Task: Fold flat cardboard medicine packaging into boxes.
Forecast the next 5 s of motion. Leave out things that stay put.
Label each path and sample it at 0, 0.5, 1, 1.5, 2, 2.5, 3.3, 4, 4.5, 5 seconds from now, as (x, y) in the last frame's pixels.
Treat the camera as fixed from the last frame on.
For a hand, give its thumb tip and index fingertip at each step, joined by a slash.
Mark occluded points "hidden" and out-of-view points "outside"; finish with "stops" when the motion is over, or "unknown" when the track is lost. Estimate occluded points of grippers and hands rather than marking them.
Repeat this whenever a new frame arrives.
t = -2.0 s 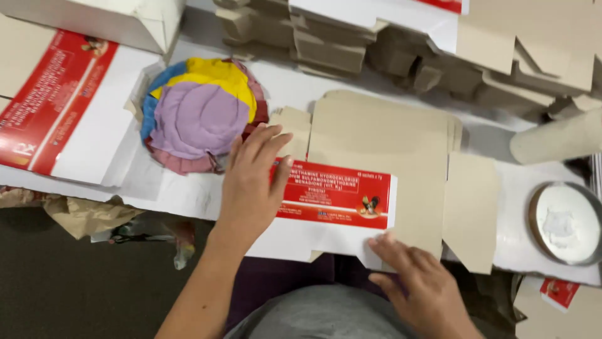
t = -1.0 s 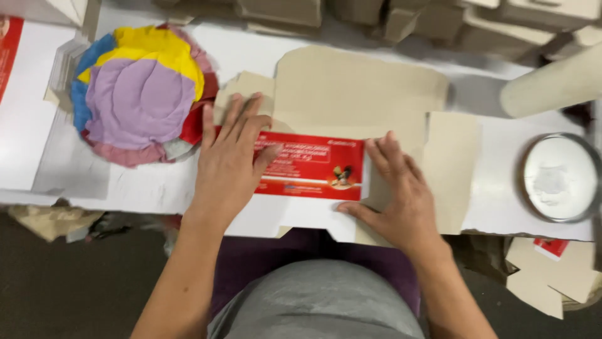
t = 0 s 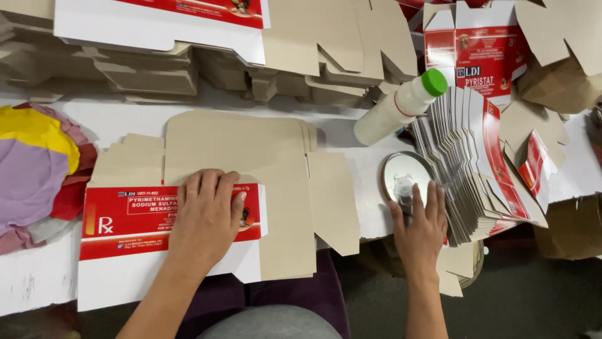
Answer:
multicolored cloth pad: (38, 174) (38, 174) (38, 174) (38, 174) (38, 174) (38, 174) (38, 174) (38, 174) outside (204, 218)
red and white medicine carton: (221, 202) (234, 197) (230, 201) (233, 199) (234, 199) (233, 198) (219, 203) (228, 197) (235, 205) (238, 203)
left hand: (243, 198)/(234, 175) (250, 197)/(243, 180) (249, 197)/(243, 181) (252, 197)/(244, 181) (252, 196)/(244, 180) (251, 195)/(243, 180) (243, 198)/(238, 185) (257, 201)/(244, 183) (65, 164)/(54, 149) (263, 223)/(261, 202)
right hand: (390, 205)/(410, 187) (294, 219)/(285, 192) (278, 209)/(265, 188) (292, 255)/(268, 237) (290, 256)/(270, 234) (292, 260)/(271, 245) (273, 217)/(272, 180) (248, 267)/(284, 179) (280, 221)/(288, 179) (291, 221)/(292, 179)

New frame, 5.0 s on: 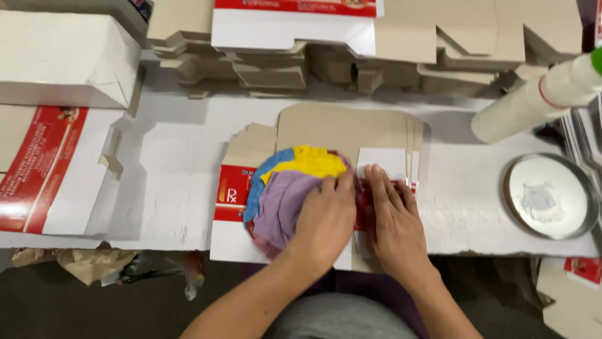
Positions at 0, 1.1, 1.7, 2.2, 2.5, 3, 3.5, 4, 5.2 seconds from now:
multicolored cloth pad: (293, 198) (179, 157) stops
red and white medicine carton: (320, 186) (321, 183) (308, 184) (302, 185) hidden hidden hidden hidden hidden
red and white medicine carton: (386, 21) (386, 21) (386, 21) (371, 36) (321, 192) (335, 168) (340, 181) (338, 181) (328, 186)
left hand: (344, 209)/(344, 189) (254, 183)/(279, 157) (354, 228)/(346, 172) (351, 225)/(341, 170) (346, 219)/(339, 176) (193, 160)/(189, 132) (289, 177)/(276, 153) (290, 183)/(276, 152) (347, 176)/(341, 163)
right hand: (372, 211)/(376, 168) (333, 237)/(380, 164) (361, 69)/outside (399, 102)/(390, 58) (338, 295)/(354, 232) (354, 227)/(374, 178) (348, 222)/(371, 162) (347, 226)/(372, 155) (467, 219)/(484, 190)

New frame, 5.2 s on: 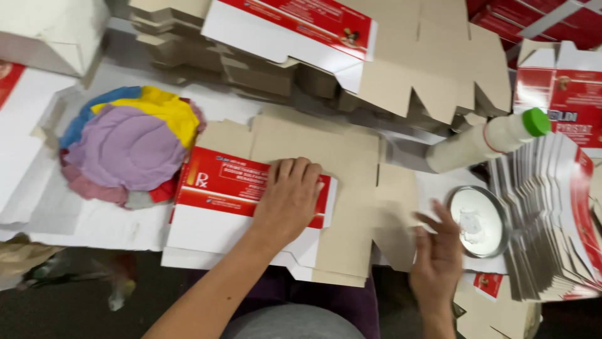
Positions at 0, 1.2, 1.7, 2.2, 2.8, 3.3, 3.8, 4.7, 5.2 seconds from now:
red and white medicine carton: (296, 193) (294, 191) (293, 192) (292, 193) (295, 193) (281, 193) (281, 186) stops
left hand: (320, 185)/(315, 172) (316, 184)/(311, 167) (315, 184)/(311, 169) (316, 184)/(311, 170) (317, 184)/(310, 168) (304, 189)/(308, 172) (314, 181)/(310, 172) (317, 185)/(311, 177) (317, 191)/(312, 175)
right hand: (419, 230)/(433, 207) (340, 244)/(325, 219) (336, 204)/(326, 177) (339, 211)/(325, 183) (349, 253)/(335, 233) (350, 222)/(381, 175) (316, 217)/(338, 173) (296, 258)/(335, 175) (325, 214)/(338, 173)

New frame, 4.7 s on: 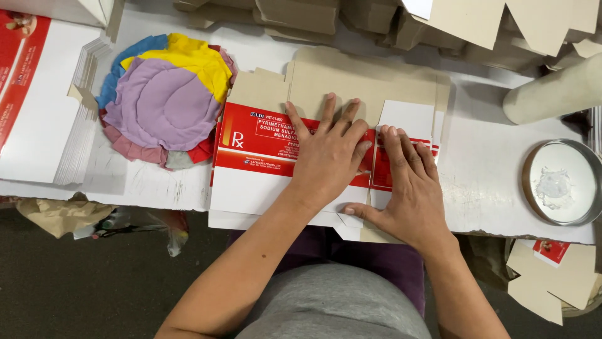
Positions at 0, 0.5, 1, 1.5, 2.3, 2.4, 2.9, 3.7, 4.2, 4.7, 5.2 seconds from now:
red and white medicine carton: (329, 143) (329, 145) (336, 144) (342, 144) (335, 143) (329, 150) (330, 151) hidden hidden hidden hidden
red and white medicine carton: (451, 15) (451, 15) (451, 15) (451, 15) (451, 15) (451, 15) outside (338, 155) (354, 147) (352, 149) (347, 149)
left hand: (367, 142)/(361, 134) (367, 150)/(362, 132) (375, 231)/(367, 192) (297, 151)/(277, 104) (378, 216)/(377, 152) (377, 194)/(376, 147) (382, 192)/(376, 138) (271, 133)/(259, 89) (275, 128)/(272, 104) (300, 151)/(284, 121) (301, 162)/(295, 122)
right hand: (341, 220)/(390, 130) (375, 175)/(395, 129) (395, 168)/(414, 123) (394, 166)/(414, 123) (393, 165)/(404, 124) (393, 176)/(403, 131) (416, 34)/outside (370, 190)/(394, 140) (359, 193)/(392, 138) (349, 218)/(403, 141) (345, 221)/(390, 148)

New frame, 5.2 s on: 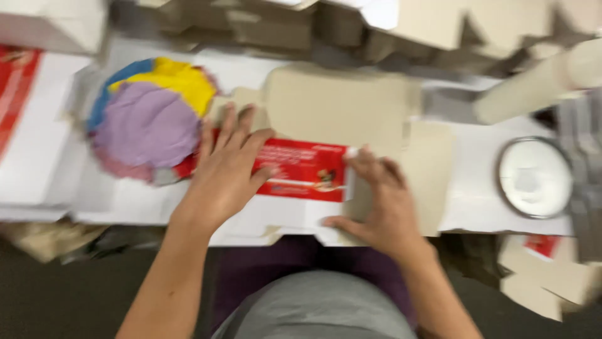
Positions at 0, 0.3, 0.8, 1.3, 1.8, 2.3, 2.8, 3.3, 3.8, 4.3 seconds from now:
red and white medicine carton: (325, 155) (291, 162) (295, 160) (306, 159) (299, 155) (301, 153) (302, 156) (285, 161) (293, 158) (294, 154)
left hand: (278, 171)/(271, 132) (314, 150)/(311, 133) (318, 148)/(311, 137) (329, 152)/(325, 138) (326, 151)/(322, 140) (328, 150)/(322, 139) (327, 148)/(321, 140) (320, 150)/(318, 137) (333, 160)/(324, 143) (336, 162)/(325, 142)
right hand: (326, 227)/(364, 153) (319, 223)/(362, 154) (490, 200)/(526, 183) (378, 188)/(379, 159) (350, 173)/(339, 148) (356, 221)/(337, 197) (363, 230)/(347, 209) (405, 212)/(431, 157) (338, 184)/(359, 138) (313, 226)/(362, 139)

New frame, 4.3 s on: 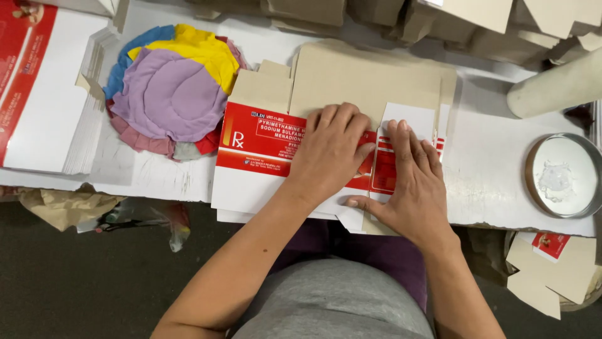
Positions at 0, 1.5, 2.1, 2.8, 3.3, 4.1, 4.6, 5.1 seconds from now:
red and white medicine carton: (331, 137) (328, 140) (319, 153) hidden hidden hidden hidden hidden
red and white medicine carton: (466, 11) outside (393, 29) (361, 144) (370, 146) (332, 147) (346, 147) (355, 147)
left hand: (371, 148)/(361, 127) (380, 199)/(378, 122) (377, 185)/(368, 110) (213, 86)/(219, 67) (315, 148)/(304, 118) (365, 142)/(358, 127) (373, 139)/(365, 128) (377, 142)/(371, 128)
right hand: (344, 211)/(401, 125) outside (428, 120)/(410, 92) (372, 191)/(412, 138) (361, 212)/(418, 143) (536, 199)/(594, 183) (556, 198)/(587, 182) (386, 178)/(394, 143)

